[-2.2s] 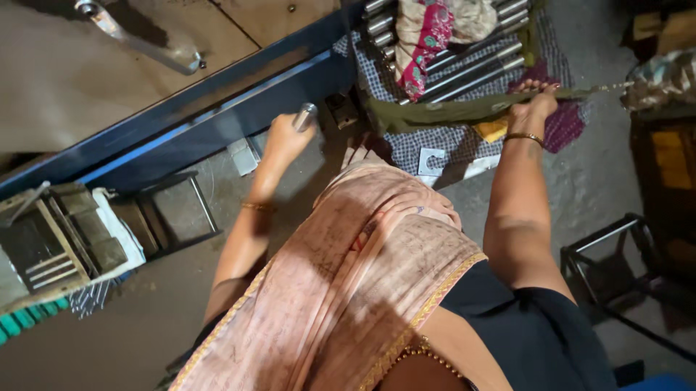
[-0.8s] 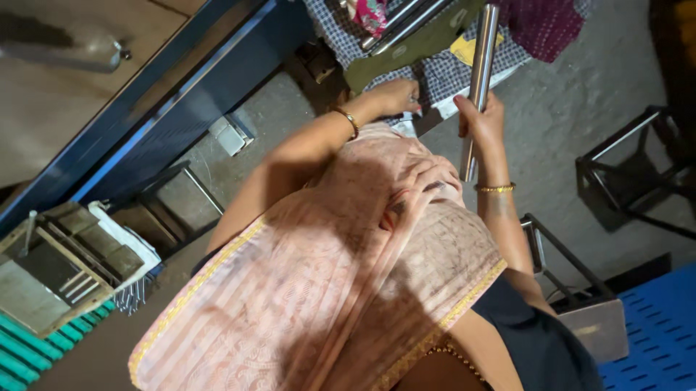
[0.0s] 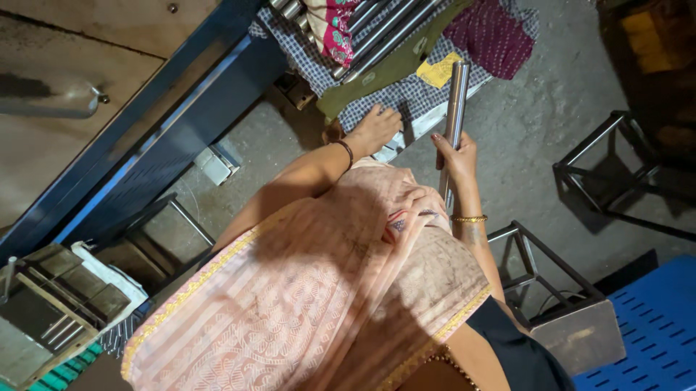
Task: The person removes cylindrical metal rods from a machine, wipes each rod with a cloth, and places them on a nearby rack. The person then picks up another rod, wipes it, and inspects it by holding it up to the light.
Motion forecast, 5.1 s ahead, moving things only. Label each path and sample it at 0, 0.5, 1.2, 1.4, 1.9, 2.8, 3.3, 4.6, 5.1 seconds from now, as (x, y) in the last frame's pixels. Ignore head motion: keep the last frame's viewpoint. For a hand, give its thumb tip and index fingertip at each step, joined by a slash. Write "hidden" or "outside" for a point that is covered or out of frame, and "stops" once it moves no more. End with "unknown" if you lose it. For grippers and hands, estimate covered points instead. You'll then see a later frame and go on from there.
shiny steel tube: (454, 136) (456, 132) (384, 137) (366, 154) (346, 202) (363, 208) (351, 196) (379, 94) (465, 98)
C-shaped metal snap gauge: (396, 128) (401, 118) (288, 203) (289, 255) (291, 276) (304, 265) (303, 242) (328, 134) (377, 124)
left hand: (386, 135)/(400, 120) (400, 131)/(402, 96) (301, 159)/(299, 150) (296, 205)/(292, 198) (264, 219)/(289, 215) (282, 208)/(307, 203) (275, 195)/(301, 198) (328, 106)/(327, 116) (394, 108)/(391, 102)
right hand: (434, 136)/(443, 143) (438, 130)/(446, 137) (375, 152)/(389, 150) (361, 171)/(371, 167) (357, 217)/(360, 202) (374, 227)/(380, 216) (362, 215)/(361, 202) (371, 120)/(381, 115) (442, 112)/(451, 115)

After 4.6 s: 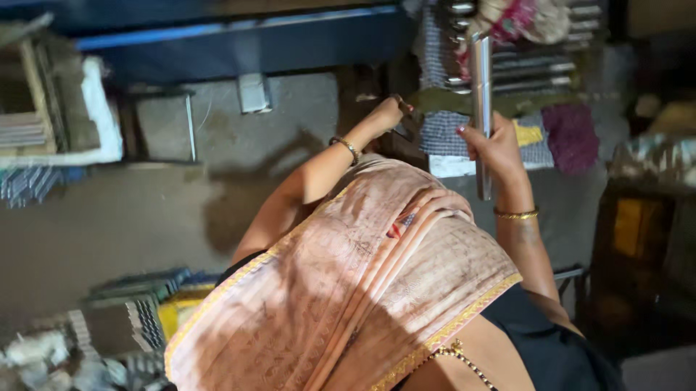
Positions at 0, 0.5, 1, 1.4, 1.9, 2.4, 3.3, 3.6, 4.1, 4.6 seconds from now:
shiny steel tube: (482, 114) (538, 163) (492, 110) (447, 95) (376, 91) (266, 172) (223, 216) (213, 212) (188, 198) (223, 188)
C-shaped metal snap gauge: (407, 123) (438, 146) (461, 137) hidden hidden hidden hidden hidden hidden hidden
left hand: (416, 103)/(407, 112) (457, 143)/(455, 138) (527, 69)/(516, 72) outside/(437, 13) (401, 78)/(381, 84) (299, 167)/(289, 156) (229, 207)/(218, 221) (212, 204)/(210, 218) (101, 224)/(121, 221) (205, 154)/(217, 157)
right hand: (459, 131)/(470, 132) (512, 163)/(518, 170) (467, 133)/(478, 136) (432, 130)/(444, 127) (374, 123)/(377, 109) (288, 170)/(278, 159) (239, 209)/(223, 202) (237, 205)/(224, 196) (276, 168)/(260, 151) (201, 239)/(184, 213)

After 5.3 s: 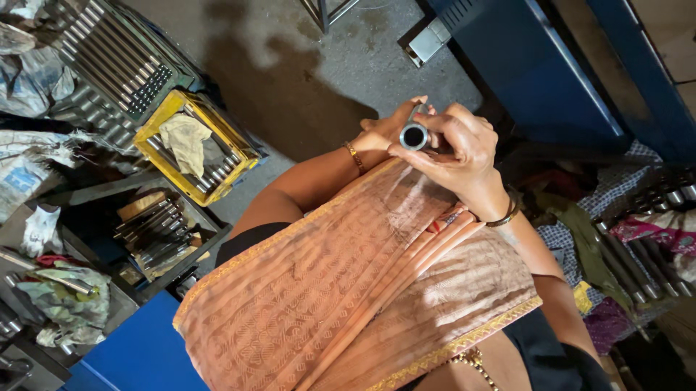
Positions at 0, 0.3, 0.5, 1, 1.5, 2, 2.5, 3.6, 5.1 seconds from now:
shiny steel tube: (416, 124) (413, 115) (406, 113) (390, 67) outside outside outside outside outside
left hand: (426, 97)/(432, 110) (423, 90)/(432, 104) (419, 84)/(431, 98) (408, 62)/(413, 70) outside outside outside outside outside
right hand: (394, 149)/(421, 121) (386, 138)/(417, 110) (379, 132)/(415, 111) (365, 64)/(411, 54) outside outside outside outside outside

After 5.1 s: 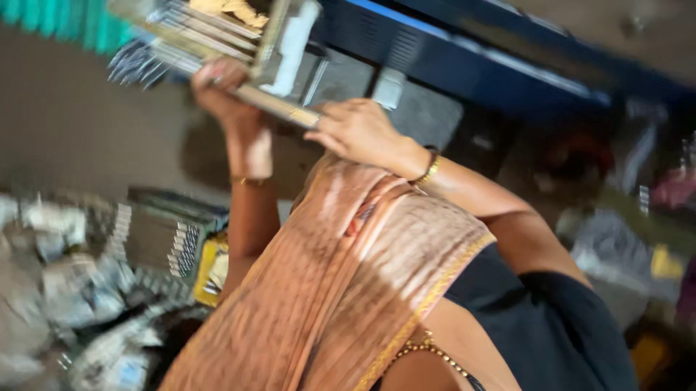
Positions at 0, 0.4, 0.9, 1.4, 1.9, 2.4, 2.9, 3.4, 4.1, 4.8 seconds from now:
shiny steel tube: (261, 100) (303, 125) (378, 104) (555, 121) (622, 129) outside outside outside (632, 170) (556, 128)
yellow sandpaper sheet: (666, 262) (666, 262) (666, 262) (670, 271) (661, 266) outside outside outside outside outside
small torn yellow sandpaper strip: hidden hidden hidden hidden hidden hidden hidden hidden (695, 235) outside
left hand: (210, 64)/(210, 71) (266, 90)/(268, 93) (365, 74)/(367, 73) (572, 87)/(565, 89) (652, 111)/(632, 109) outside outside outside unknown
right hand: (310, 139)/(324, 131) (361, 191)/(375, 186) (512, 185)/(513, 173) (670, 264)/(679, 267) (674, 266)/(675, 264) outside outside outside outside outside

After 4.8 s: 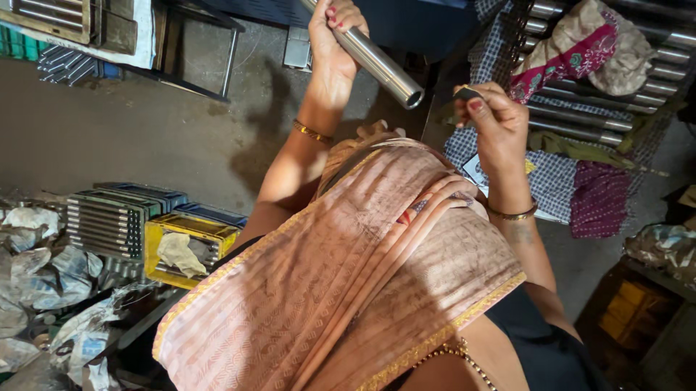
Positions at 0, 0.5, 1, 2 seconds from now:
shiny steel tube: (353, 41) (354, 48) (360, 54) (353, 40)
small torn yellow sandpaper strip: (465, 93) (440, 101) (421, 99) hidden
left hand: outside/(327, 13) outside/(329, 22) (328, 0)/(330, 30) outside/(333, 19)
right hand: (472, 100)/(464, 95) (451, 102)/(449, 94) (432, 108)/(423, 95) (416, 123)/(416, 107)

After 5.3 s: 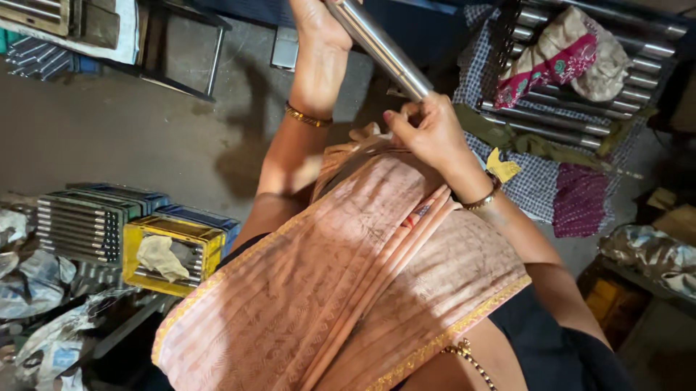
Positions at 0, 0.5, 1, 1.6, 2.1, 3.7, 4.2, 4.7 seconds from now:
shiny steel tube: (359, 24) (352, 29) (360, 26) (365, 30) (363, 34) (365, 6) (358, 13) (337, 18)
right hand: (392, 126)/(396, 93) (393, 125)/(394, 94) (390, 127)/(396, 79) (394, 122)/(396, 81) (401, 130)/(409, 111) (402, 113)/(403, 66) (401, 118)/(406, 76) (489, 109)/(479, 90)

